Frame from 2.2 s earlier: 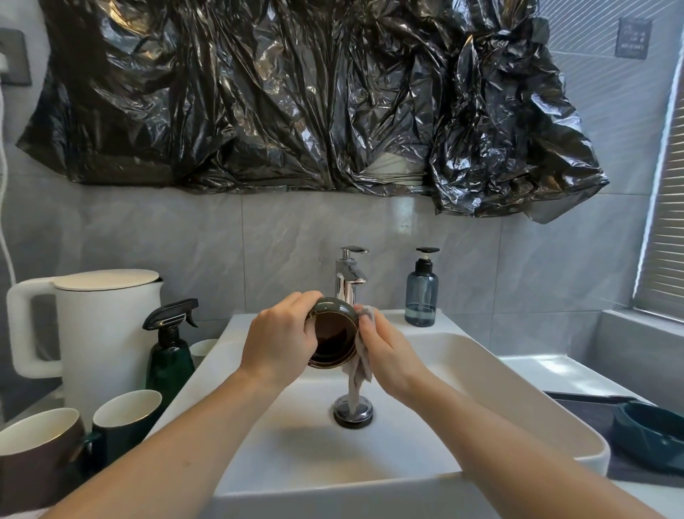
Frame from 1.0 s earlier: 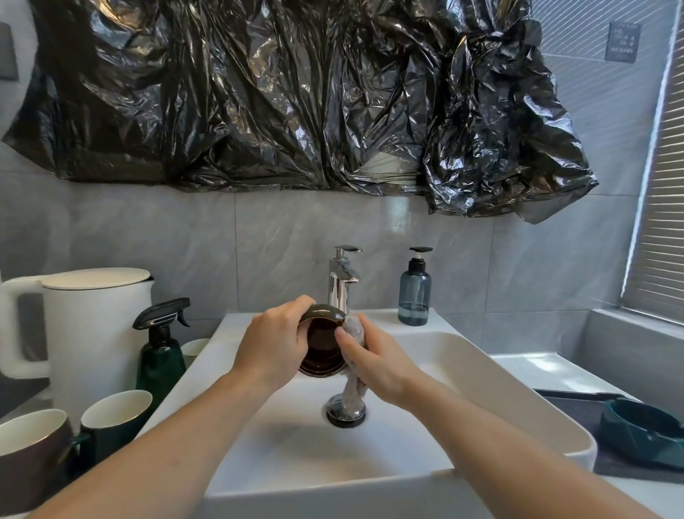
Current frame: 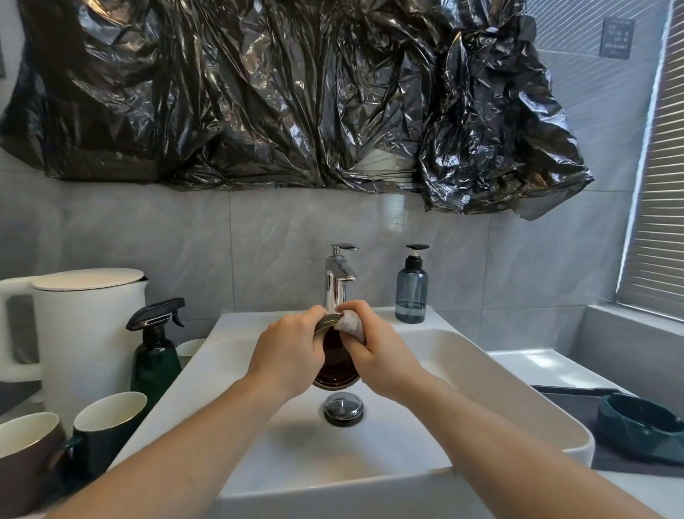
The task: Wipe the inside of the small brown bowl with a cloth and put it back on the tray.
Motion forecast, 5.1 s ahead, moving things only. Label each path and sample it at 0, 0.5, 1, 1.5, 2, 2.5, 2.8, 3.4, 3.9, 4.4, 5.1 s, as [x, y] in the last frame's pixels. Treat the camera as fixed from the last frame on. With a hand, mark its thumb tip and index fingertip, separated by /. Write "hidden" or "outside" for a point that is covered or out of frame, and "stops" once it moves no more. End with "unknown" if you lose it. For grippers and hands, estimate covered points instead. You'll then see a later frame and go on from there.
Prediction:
small brown bowl: [336, 356] [336, 356] [328, 349] [326, 358] [326, 344] [331, 346] [328, 357] [325, 338] [317, 332] [313, 328] [330, 347]
gray cloth: [351, 325] [356, 317] [355, 341] [347, 335] [354, 348] [357, 328] [350, 330] [350, 323] [351, 371] [341, 377] [354, 331]
left hand: [321, 324]/[328, 319] [320, 329]/[332, 324] [312, 322]/[319, 326] [311, 322]/[318, 321] [304, 319]/[311, 317] [316, 322]/[317, 327] [316, 322]/[320, 325] [307, 318]/[315, 314] [294, 315]/[305, 309] [284, 312]/[298, 305] [319, 317]/[326, 307]
right hand: [344, 332]/[337, 314] [345, 308]/[334, 303] [338, 327]/[338, 324] [334, 342]/[332, 327] [336, 324]/[330, 320] [347, 330]/[336, 321] [333, 334]/[328, 309] [344, 308]/[342, 306] [345, 313]/[347, 334] [339, 321]/[337, 337] [335, 320]/[336, 313]

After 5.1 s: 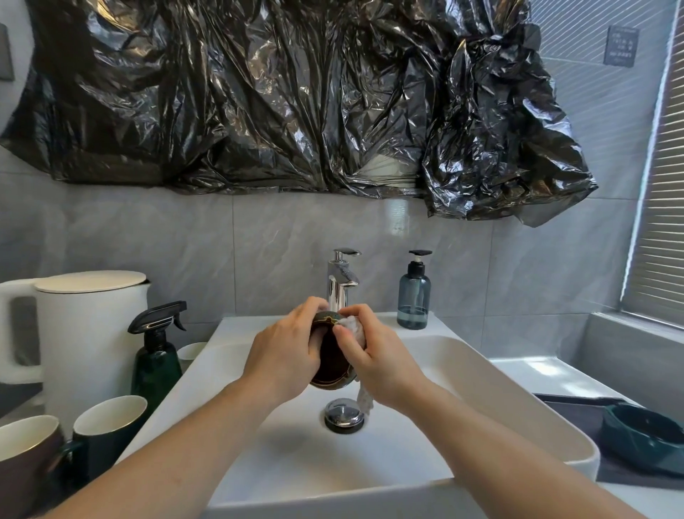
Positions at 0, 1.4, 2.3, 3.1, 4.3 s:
small brown bowl: [331, 353] [331, 349] [333, 358] [314, 337] [322, 343]
gray cloth: [356, 337] [359, 386] [359, 338] [341, 385] [352, 386]
left hand: [321, 322]/[328, 312] [309, 321]/[316, 326] [321, 321]/[332, 319] [291, 310]/[299, 322] [302, 312]/[302, 322]
right hand: [336, 326]/[338, 319] [349, 312]/[344, 313] [338, 322]/[347, 310] [329, 327]/[331, 320] [338, 320]/[341, 312]

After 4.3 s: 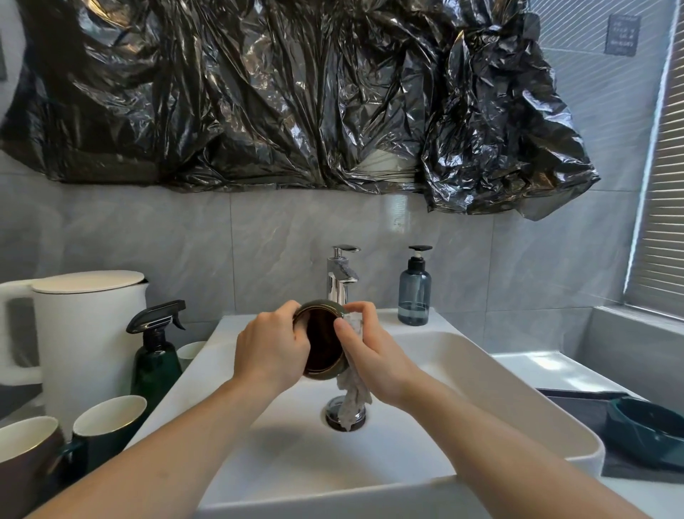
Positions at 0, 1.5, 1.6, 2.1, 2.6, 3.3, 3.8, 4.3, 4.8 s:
small brown bowl: [322, 340] [329, 342] [320, 342] [331, 343] [313, 333] [325, 339] [324, 338] [312, 322] [312, 333]
gray cloth: [353, 383] [358, 377] [350, 390] [362, 385] [342, 392] [354, 380] [356, 384] [343, 380] [342, 396]
left hand: [301, 310]/[301, 319] [306, 312]/[309, 317] [297, 310]/[301, 317] [318, 320]/[317, 320] [290, 303]/[298, 314] [302, 308]/[308, 320] [310, 316]/[311, 323] [287, 302]/[290, 314] [285, 308]/[289, 319]
right hand: [337, 317]/[341, 309] [343, 314]/[341, 308] [329, 331]/[330, 327] [341, 320]/[340, 310] [323, 336]/[322, 336] [343, 312]/[345, 289] [338, 328]/[340, 303] [323, 332]/[317, 327] [320, 344]/[313, 341]

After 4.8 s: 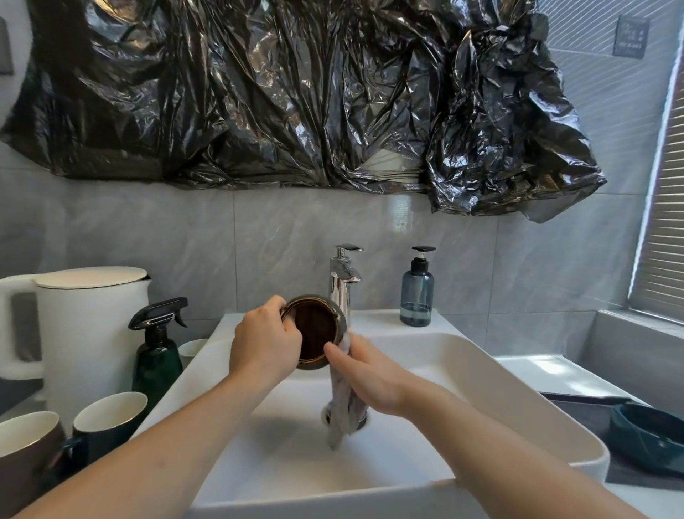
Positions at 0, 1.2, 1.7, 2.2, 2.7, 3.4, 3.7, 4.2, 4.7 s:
small brown bowl: [314, 332] [319, 337] [318, 335] [330, 348] [316, 331] [307, 319] [306, 316] [329, 337] [339, 353]
gray cloth: [343, 396] [347, 392] [346, 399] [364, 392] [354, 320] [335, 356] [331, 365] [358, 364] [366, 374]
left hand: [287, 306]/[291, 318] [295, 314]/[301, 329] [294, 309]/[298, 326] [318, 321]/[320, 333] [291, 316]/[299, 329] [280, 312]/[282, 314] [276, 315]/[279, 318] [303, 312]/[306, 321] [318, 323]/[320, 328]
right hand: [322, 343]/[315, 340] [328, 333]/[330, 321] [327, 339]/[327, 325] [346, 330]/[350, 308] [347, 322]/[360, 292] [331, 326]/[342, 317] [334, 323]/[347, 323] [362, 302]/[366, 317] [358, 309]/[363, 321]

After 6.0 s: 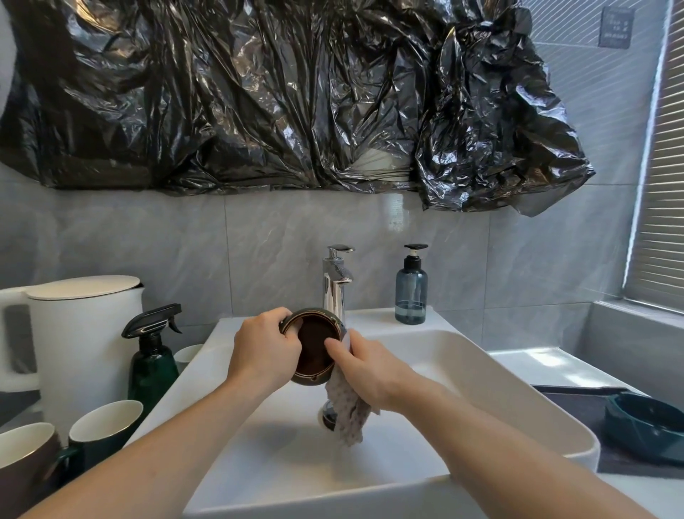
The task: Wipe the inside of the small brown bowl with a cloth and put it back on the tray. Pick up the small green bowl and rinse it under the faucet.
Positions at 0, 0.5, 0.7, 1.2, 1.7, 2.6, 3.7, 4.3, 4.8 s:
small brown bowl: [313, 346] [320, 357] [309, 355] [286, 332] [257, 320] [554, 350] [564, 409] stops
gray cloth: [346, 398] [375, 412] [370, 397] [348, 345] [294, 305] [288, 315] stops
small green faceted bowl: [645, 426] [645, 426] [645, 426] [645, 426] [645, 426] [645, 426] [645, 426] [633, 424] [579, 332]
left hand: [293, 317]/[297, 331] [306, 325]/[301, 345] [287, 326]/[285, 347] [259, 307]/[262, 327] [223, 304]/[225, 315] [482, 383]/[463, 416] [481, 418]/[446, 441] [469, 415]/[444, 443] [472, 395]/[465, 417]
right hand: [328, 333]/[334, 352] [349, 340]/[362, 369] [359, 327]/[362, 359] [344, 330]/[344, 339] [298, 317]/[294, 312] [585, 335]/[575, 348] [621, 409]/[603, 380] [649, 445]/outside [613, 378]/[642, 356]

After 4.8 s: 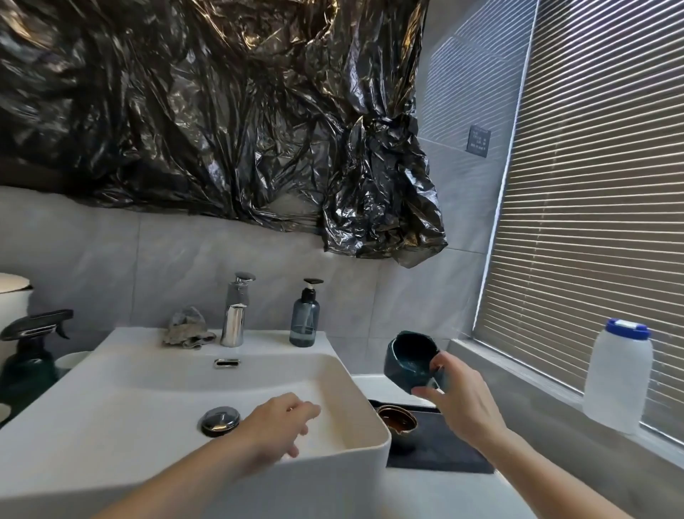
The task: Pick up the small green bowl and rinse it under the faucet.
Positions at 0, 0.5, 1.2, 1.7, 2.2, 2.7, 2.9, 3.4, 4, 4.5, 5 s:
small green faceted bowl: [414, 362] [252, 368] [234, 368] [235, 374] [236, 369] [243, 377] stops
left hand: [314, 404]/[309, 422] [227, 340]/[237, 360] [200, 340]/[211, 353] [203, 347]/[214, 359] [208, 341]/[219, 355] [217, 351]/[226, 373] [215, 354]/[220, 375] [212, 350]/[216, 366] [204, 352]/[209, 373] stops
right hand: [415, 396]/[431, 380] [240, 388]/[263, 364] [244, 276]/[245, 274] [244, 262]/[250, 258] [249, 341]/[248, 362] [264, 354]/[262, 377] [264, 356]/[264, 379] [262, 354]/[256, 379] [260, 356]/[256, 385] [260, 355]/[256, 384] [259, 356]/[253, 379]

